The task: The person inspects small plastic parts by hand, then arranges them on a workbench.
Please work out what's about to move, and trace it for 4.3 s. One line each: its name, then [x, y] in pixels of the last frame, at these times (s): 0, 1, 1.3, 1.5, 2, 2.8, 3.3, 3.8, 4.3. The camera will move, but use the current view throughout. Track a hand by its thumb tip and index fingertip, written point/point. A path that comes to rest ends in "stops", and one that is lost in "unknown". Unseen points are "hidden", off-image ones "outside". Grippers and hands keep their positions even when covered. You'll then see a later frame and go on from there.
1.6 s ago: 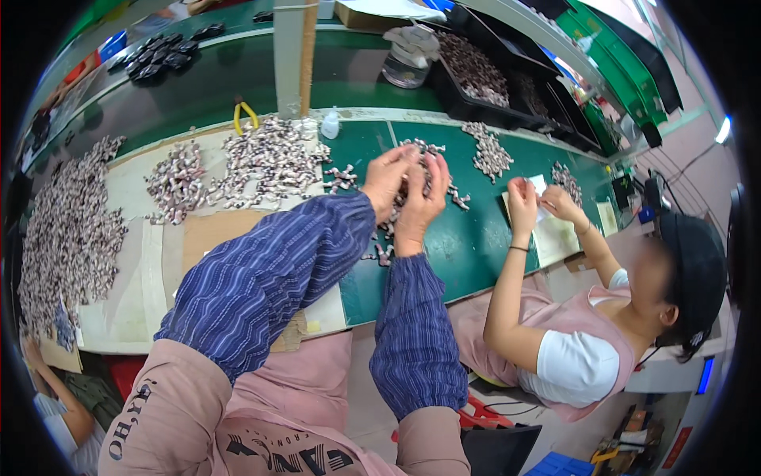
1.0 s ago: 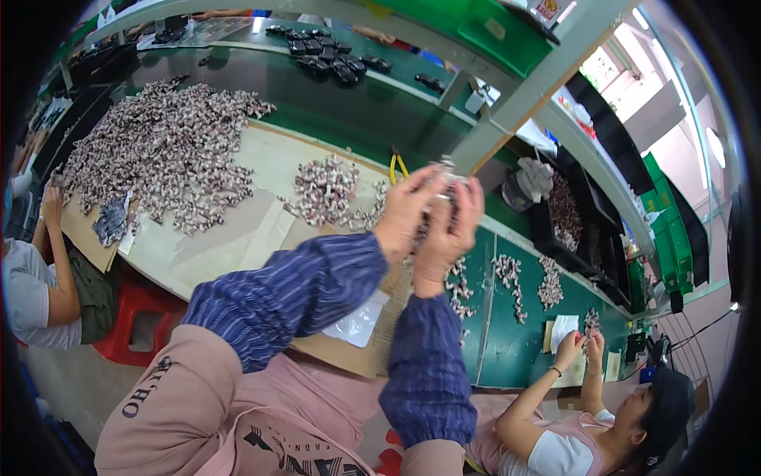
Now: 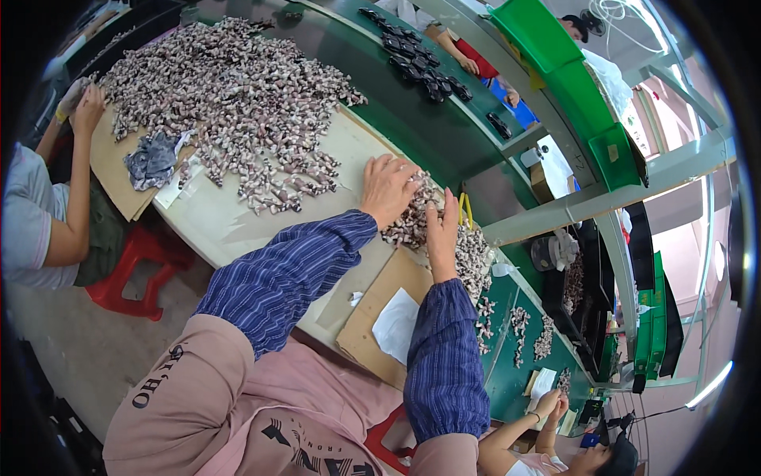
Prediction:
small pink and white plastic figure body: hidden [363, 145] [336, 227] [325, 249] [328, 240] [335, 280] [339, 311] [342, 328] [362, 342]
tiny white plastic part: hidden hidden hidden hidden hidden [470, 317] [408, 348] [395, 345] [403, 347]
left hand: [414, 183]/[415, 167] [360, 153]/[363, 148] [327, 226]/[342, 224] [314, 245]/[336, 248] [321, 242]/[333, 233] [336, 278]/[343, 263] [335, 307]/[346, 297] [337, 318]/[348, 323] [355, 337]/[361, 338]
right hand: [429, 204]/[446, 190] [488, 304]/[486, 298] [460, 315]/[459, 305] [461, 312]/[461, 307] [454, 306]/[460, 307] [467, 320]/[469, 321] [412, 355]/[417, 348] [398, 351]/[402, 345] [408, 355]/[413, 350]

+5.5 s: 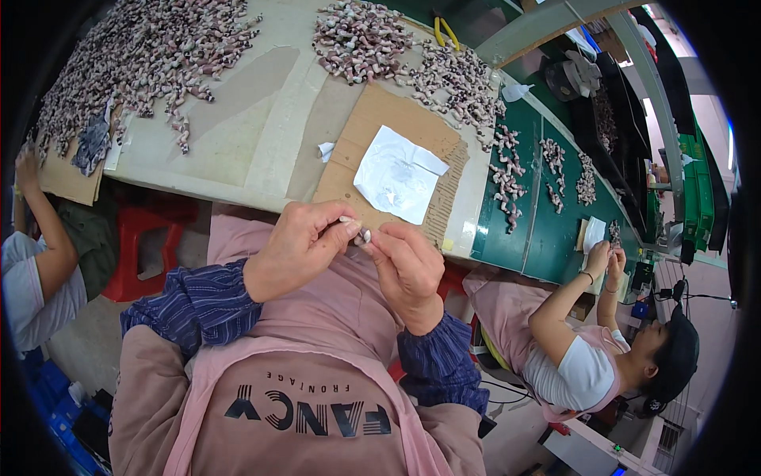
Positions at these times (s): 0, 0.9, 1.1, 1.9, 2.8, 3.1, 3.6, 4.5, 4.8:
small pink and white plastic figure body: hidden hidden hidden hidden [310, 94] [302, 94] [329, 216] [361, 218] [359, 228]
tiny white plastic part: hidden hidden [484, 138] [457, 182] [434, 195] [405, 201] [394, 201] [376, 222] [368, 227]
left hand: [353, 226]/[354, 228] [238, 67]/[242, 58] [286, 68]/[295, 61] [311, 77]/[321, 64] [294, 88]/[307, 84] [304, 98]/[315, 96] [323, 204]/[335, 206] [350, 213]/[362, 220] [352, 216]/[356, 230]
right hand: [371, 243]/[377, 235] [481, 145]/[485, 142] [484, 146]/[488, 143] [457, 187]/[460, 183] [438, 201]/[441, 194] [413, 208]/[416, 199] [403, 207]/[401, 197] [384, 230]/[391, 220] [378, 237]/[382, 227]

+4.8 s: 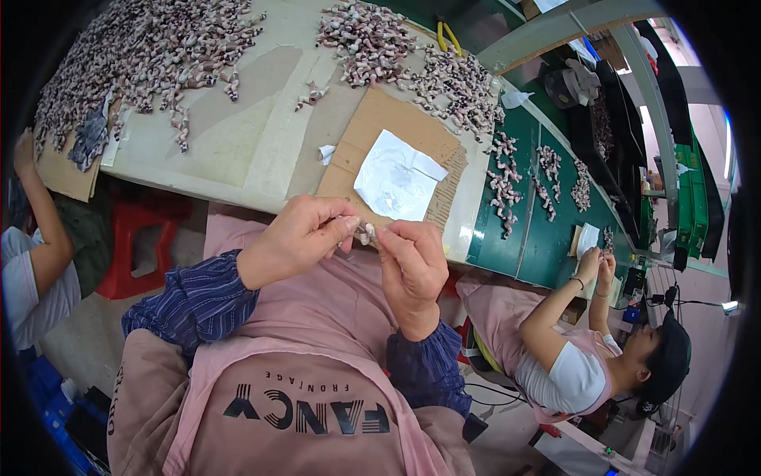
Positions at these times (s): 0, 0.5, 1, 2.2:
small pink and white plastic figure body: [360, 232] [360, 253] [350, 263] hidden
tiny white plastic part: [370, 231] [367, 250] [356, 262] hidden
left hand: [354, 219]/[357, 233] [360, 240]/[355, 242] [349, 253]/[336, 265] [260, 93]/[264, 77]
right hand: [379, 241]/[384, 231] [367, 254]/[373, 249] [359, 270]/[366, 261] [486, 158]/[487, 158]

